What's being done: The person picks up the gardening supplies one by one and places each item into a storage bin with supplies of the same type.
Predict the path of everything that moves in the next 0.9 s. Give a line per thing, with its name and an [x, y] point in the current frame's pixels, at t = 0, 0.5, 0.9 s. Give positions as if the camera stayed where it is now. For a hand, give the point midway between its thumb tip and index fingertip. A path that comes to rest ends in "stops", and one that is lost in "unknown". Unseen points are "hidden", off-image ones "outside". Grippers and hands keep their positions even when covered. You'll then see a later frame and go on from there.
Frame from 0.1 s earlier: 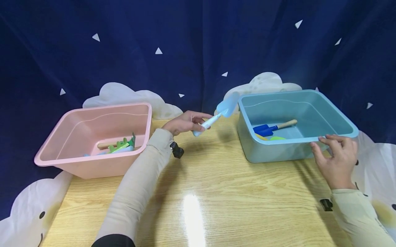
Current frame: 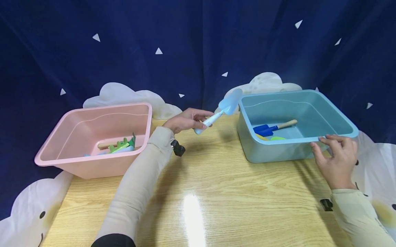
light blue trowel with white handle: [221, 111] [239, 101] [257, 98]
left hand: [212, 121] [226, 112] [241, 110]

